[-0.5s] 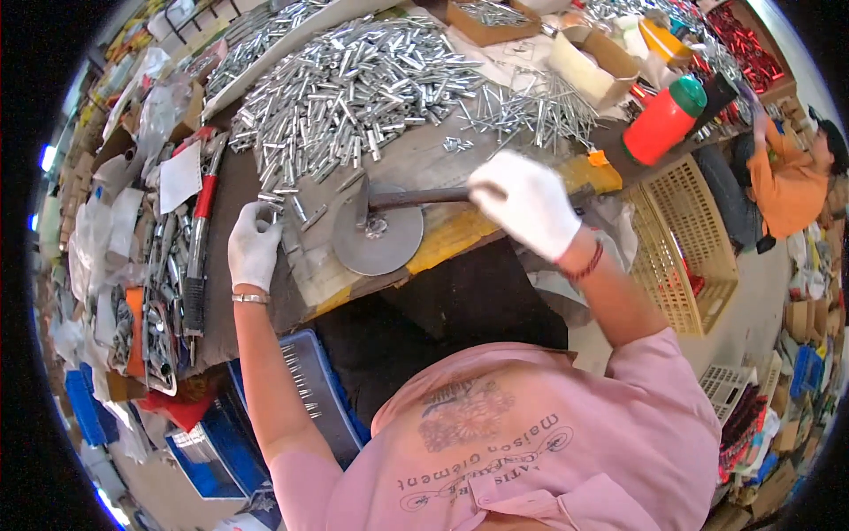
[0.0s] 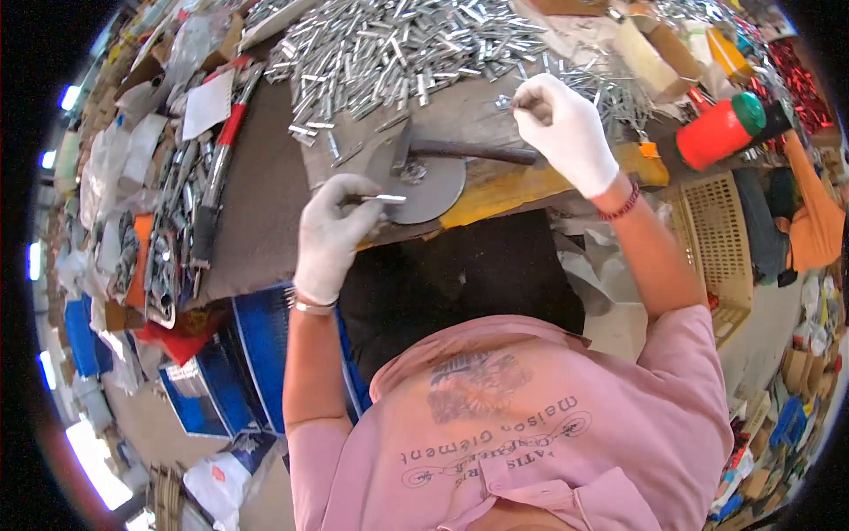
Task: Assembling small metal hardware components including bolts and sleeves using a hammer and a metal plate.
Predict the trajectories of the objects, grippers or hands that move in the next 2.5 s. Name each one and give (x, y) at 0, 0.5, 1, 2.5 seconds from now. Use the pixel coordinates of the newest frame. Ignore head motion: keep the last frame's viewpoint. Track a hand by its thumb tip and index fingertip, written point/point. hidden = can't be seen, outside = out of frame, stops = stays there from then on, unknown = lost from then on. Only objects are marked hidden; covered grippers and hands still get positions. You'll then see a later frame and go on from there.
left hand: (374, 200)/(373, 190) (392, 211)/(388, 201) (392, 206)/(389, 198) (398, 215)/(395, 206)
right hand: (522, 114)/(517, 107) (459, 189)/(454, 189) (461, 186)/(456, 188) (521, 110)/(517, 106)

